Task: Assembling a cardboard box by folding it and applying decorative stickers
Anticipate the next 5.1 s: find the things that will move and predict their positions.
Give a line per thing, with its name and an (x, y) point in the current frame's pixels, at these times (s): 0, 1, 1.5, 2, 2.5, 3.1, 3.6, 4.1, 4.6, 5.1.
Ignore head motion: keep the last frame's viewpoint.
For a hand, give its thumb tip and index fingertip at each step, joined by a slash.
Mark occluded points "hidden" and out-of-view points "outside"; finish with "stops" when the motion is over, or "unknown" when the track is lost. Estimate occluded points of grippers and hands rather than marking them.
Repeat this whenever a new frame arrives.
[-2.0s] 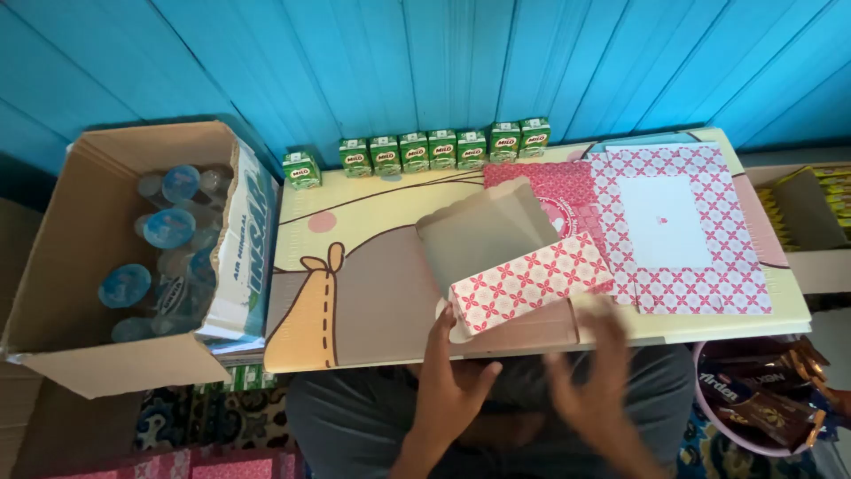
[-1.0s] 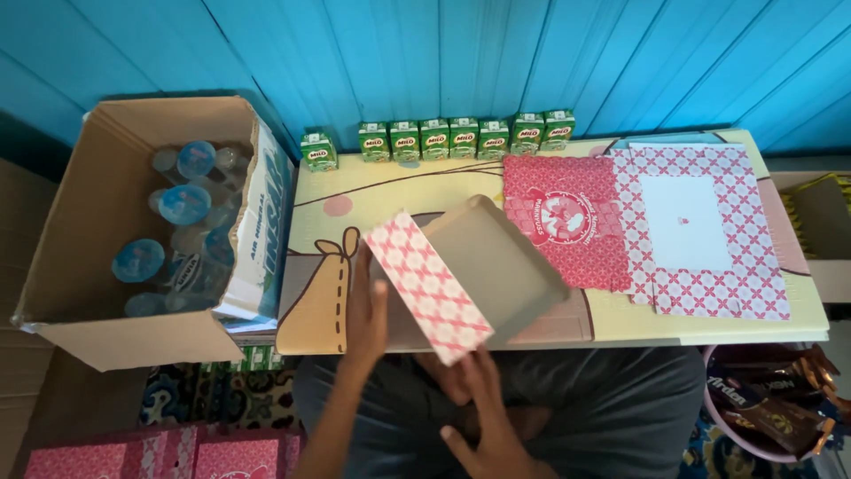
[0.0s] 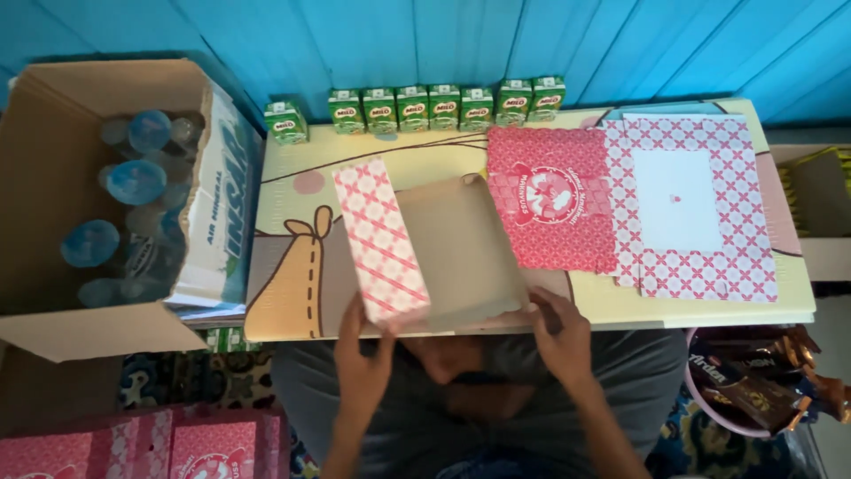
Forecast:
left hand: (394, 329)/(365, 295) (506, 352)/(498, 313) (497, 354)/(494, 314) (495, 358)/(494, 317) (495, 360)/(494, 318) (497, 361)/(492, 323) (492, 323)/(493, 306) (494, 303)/(500, 299) stops
right hand: (536, 316)/(538, 291) (527, 316)/(525, 299) (527, 312)/(524, 297) (530, 313)/(524, 300) (539, 309)/(534, 294) (506, 312)/(509, 302) (507, 313)/(510, 300) (519, 317)/(527, 312) (509, 332)/(505, 317) (502, 313)/(496, 311)

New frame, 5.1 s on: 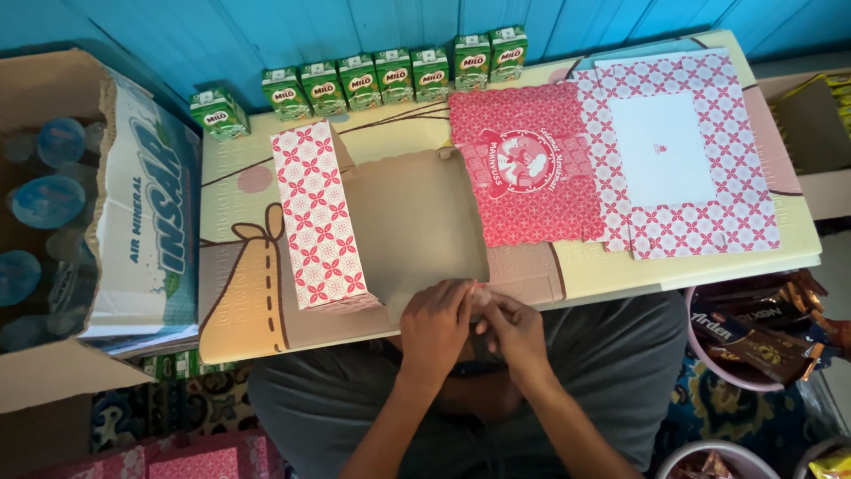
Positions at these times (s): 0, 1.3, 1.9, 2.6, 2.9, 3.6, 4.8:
right hand: (481, 296)/(476, 295) (484, 293)/(479, 296) (487, 294)/(481, 292) (501, 317)/(489, 304) (505, 321)/(511, 290) (494, 290)/(490, 277) (497, 287)/(495, 289)

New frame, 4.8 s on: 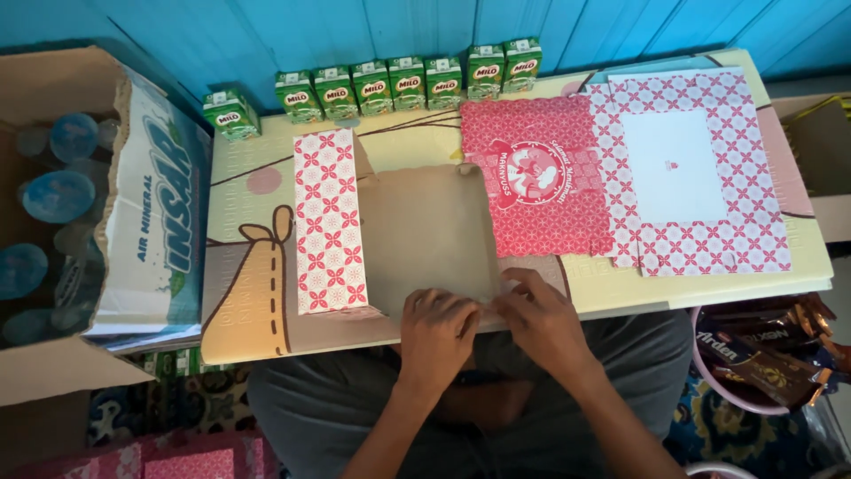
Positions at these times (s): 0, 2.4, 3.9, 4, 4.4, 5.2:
pink patterned folding cardboard box: (396, 236) (397, 239) (405, 227) (405, 227) (405, 227) (418, 234)
right hand: (501, 301)/(498, 303) (504, 291)/(512, 264) unknown

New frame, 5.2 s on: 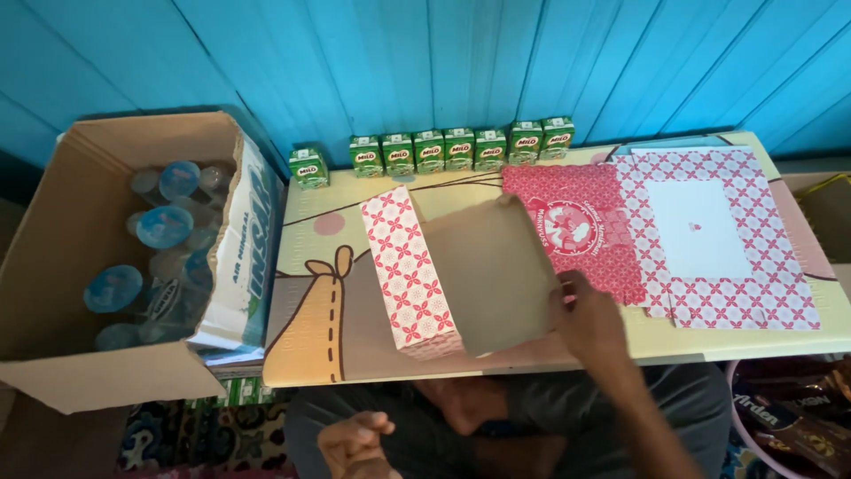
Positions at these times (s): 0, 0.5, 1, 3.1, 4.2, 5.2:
pink patterned folding cardboard box: (465, 277) (460, 273) (431, 258) (445, 284) stops
left hand: (398, 469)/(368, 444) (394, 460)/(360, 449) (384, 471)/(396, 464) (363, 376)/(367, 370) (391, 350)/(370, 319) (389, 357)/(376, 331)
right hand: (558, 295)/(561, 283) (553, 209)/(558, 196) (489, 189)/(469, 160) (575, 305)/(579, 287) (513, 322)/(511, 281) (515, 321)/(512, 290)

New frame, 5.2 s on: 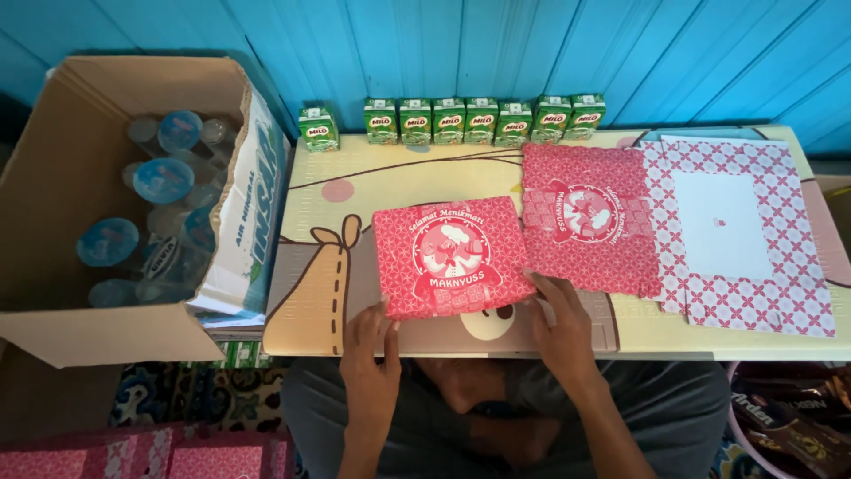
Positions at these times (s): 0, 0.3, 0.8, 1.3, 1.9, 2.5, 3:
pink patterned folding cardboard box: (453, 258) (452, 258) (451, 254) (451, 253) (451, 257) (386, 368) (372, 402)
left hand: (397, 329)/(386, 302) (405, 333)/(388, 304) (406, 292)/(359, 250) (415, 284)/(378, 251) (414, 294)/(374, 258) (335, 456)/(285, 427) outside
right hand: (528, 303)/(529, 272) (525, 312)/(525, 272) (525, 264)/(537, 217) (503, 265)/(517, 221) (507, 268)/(517, 225) (462, 352)/(466, 289) (428, 373)/(417, 331)

